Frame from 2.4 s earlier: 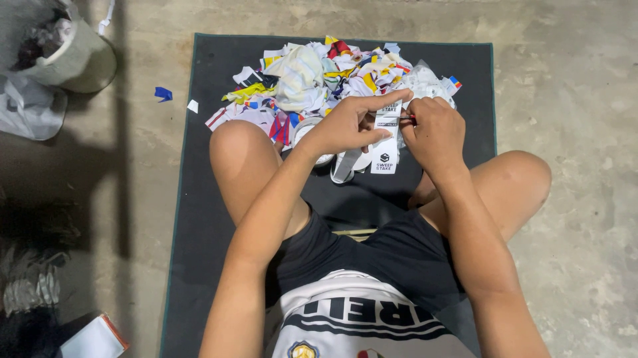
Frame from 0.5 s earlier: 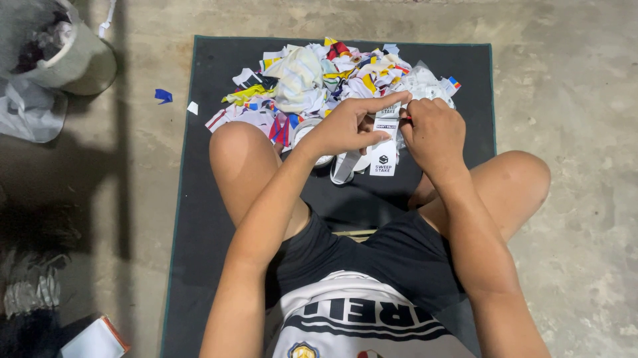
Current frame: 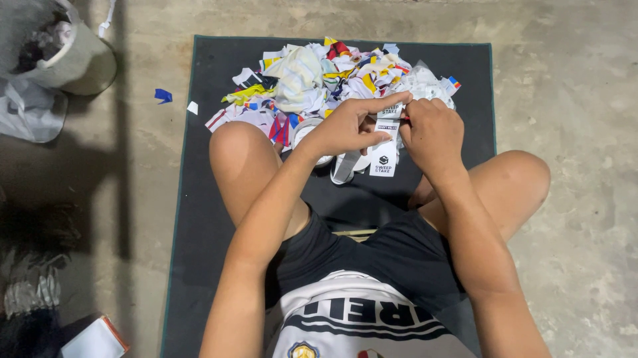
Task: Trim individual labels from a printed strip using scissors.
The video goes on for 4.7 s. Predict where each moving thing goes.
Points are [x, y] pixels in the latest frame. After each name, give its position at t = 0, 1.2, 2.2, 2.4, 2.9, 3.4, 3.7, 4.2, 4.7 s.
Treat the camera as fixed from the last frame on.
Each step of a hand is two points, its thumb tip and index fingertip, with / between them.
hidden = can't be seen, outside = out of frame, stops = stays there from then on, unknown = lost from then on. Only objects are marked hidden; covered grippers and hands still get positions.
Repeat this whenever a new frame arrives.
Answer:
small red-handled snips: [404, 120] [470, 90] [489, 87] [485, 87] [478, 89] [459, 96] [422, 117] [397, 132] [402, 142]
white printed label strip: [387, 121] [410, 95] [404, 111] [401, 113] [396, 115] [397, 120] [388, 112] [370, 113] [370, 114]
single white printed label: [384, 149] [386, 132] [310, 127] [314, 141] [316, 135] [316, 135] [316, 135] hidden hidden
left hand: [388, 134]/[408, 91] [388, 129]/[402, 73] [311, 128]/[306, 126] [312, 139]/[310, 134] [313, 126]/[299, 115] [406, 98]/[411, 67] [391, 115]/[392, 72] [370, 115]/[367, 79] [371, 118]/[366, 79]
right hand: [404, 114]/[412, 123] [434, 87]/[436, 88] [453, 79]/[458, 81] [449, 82]/[452, 84] [441, 88]/[444, 91] [423, 101]/[425, 102] [394, 127]/[396, 124] [385, 145]/[380, 143] [390, 153]/[381, 150]

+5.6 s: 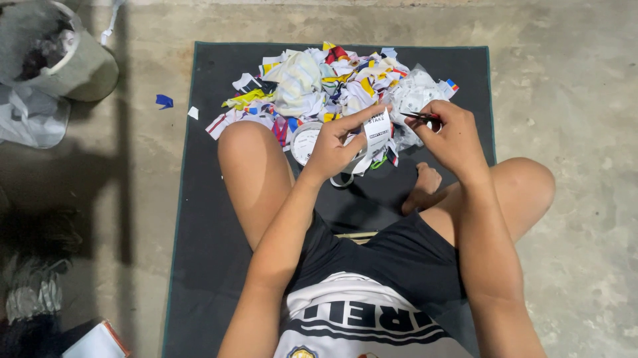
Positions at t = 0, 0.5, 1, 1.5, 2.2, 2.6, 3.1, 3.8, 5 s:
small red-handled snips: [425, 118] [424, 119] [424, 116] [420, 119] [421, 118] [407, 127] [406, 125] [398, 131] [398, 133]
left hand: [366, 133]/[384, 103] [377, 140]/[385, 111] [366, 134]/[382, 105] [372, 132]/[385, 102] [378, 131]/[383, 105] [386, 141]/[388, 105] [388, 142]/[390, 98] [390, 147]/[393, 100] [385, 147]/[388, 105]
right hand: [410, 120]/[418, 121] [412, 120]/[418, 124] [411, 114]/[417, 118] [396, 125]/[397, 124] [398, 120]/[400, 117] [406, 124]/[414, 129] [403, 117]/[416, 127] [394, 123]/[406, 133] [394, 126]/[405, 134]

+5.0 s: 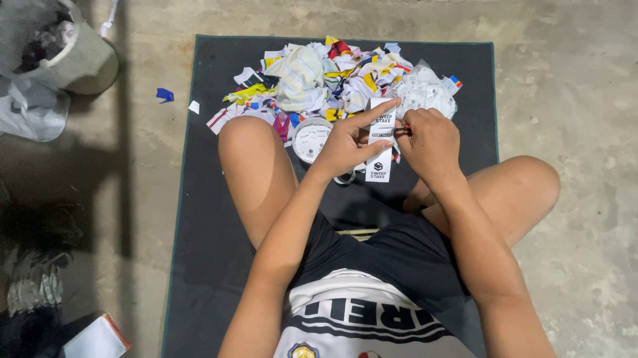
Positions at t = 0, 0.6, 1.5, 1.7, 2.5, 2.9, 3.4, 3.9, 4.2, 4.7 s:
small red-handled snips: [401, 129] [401, 129] [401, 130] [401, 131] [401, 130] [399, 131] [398, 131] [398, 131] [423, 117] [427, 106]
white printed label strip: [381, 134] [381, 135] [381, 135] [381, 135] [381, 135] [381, 135] [382, 132] [384, 120] [377, 110] [384, 114]
right hand: [396, 122]/[408, 131] [398, 122]/[408, 131] [398, 122]/[408, 130] [397, 121]/[407, 131] [398, 124]/[407, 130] [397, 124]/[407, 130] [397, 127]/[406, 132] [395, 126]/[406, 133] [420, 110]/[427, 120] [398, 115]/[397, 115]

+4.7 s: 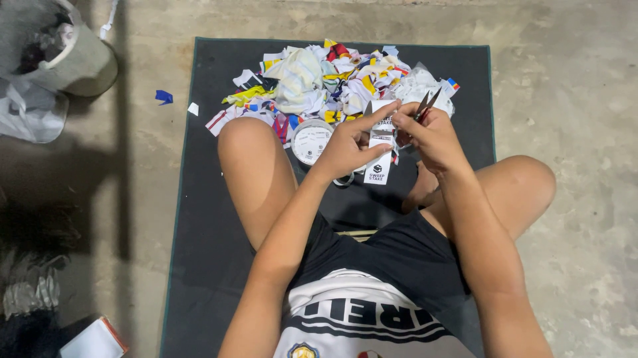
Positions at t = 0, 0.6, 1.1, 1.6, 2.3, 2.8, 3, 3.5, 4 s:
small red-handled snips: [424, 107] [472, 92] [472, 89] [468, 91] [444, 98] [431, 104] [416, 113] [421, 104] [427, 97]
white printed label strip: [382, 115] [401, 111] [396, 115] [391, 119] [385, 122] [384, 119] [374, 120] [382, 94] [379, 113]
single white printed label: [378, 160] [361, 138] [322, 128] [307, 139] stops
left hand: [391, 148]/[396, 102] [368, 129]/[349, 81] [328, 107]/[327, 104] [302, 141]/[300, 142] [337, 108]/[342, 103] [371, 112]/[378, 89] [365, 107]/[373, 82] [385, 79]/[392, 59] [380, 106]/[383, 69]
right hand: [395, 116]/[395, 117] [439, 92]/[442, 93] [439, 88]/[440, 90] [432, 90]/[437, 93] [413, 102]/[418, 103] [400, 114]/[403, 114] [388, 128]/[390, 127] [402, 118]/[405, 108] [415, 105]/[416, 92]

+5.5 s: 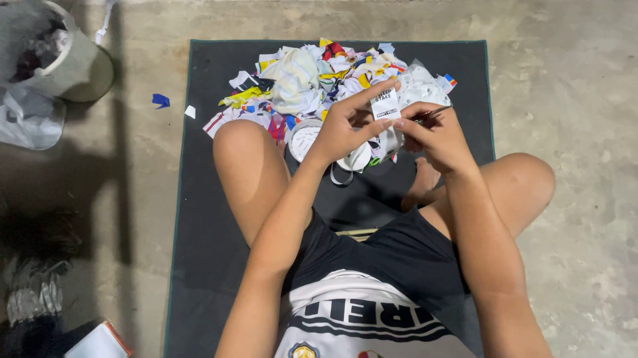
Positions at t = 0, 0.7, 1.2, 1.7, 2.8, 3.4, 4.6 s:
small red-handled snips: [424, 116] [430, 117] [412, 116] [409, 119] [407, 121] stops
white printed label strip: [385, 107] [385, 121] [388, 126] stops
left hand: [393, 122]/[395, 77] [389, 130]/[391, 77] [391, 138]/[399, 84] stops
right hand: [396, 122]/[397, 123] [402, 114]/[407, 122] [402, 108]/[421, 115] [400, 109]/[418, 117] [400, 109]/[416, 119] stops

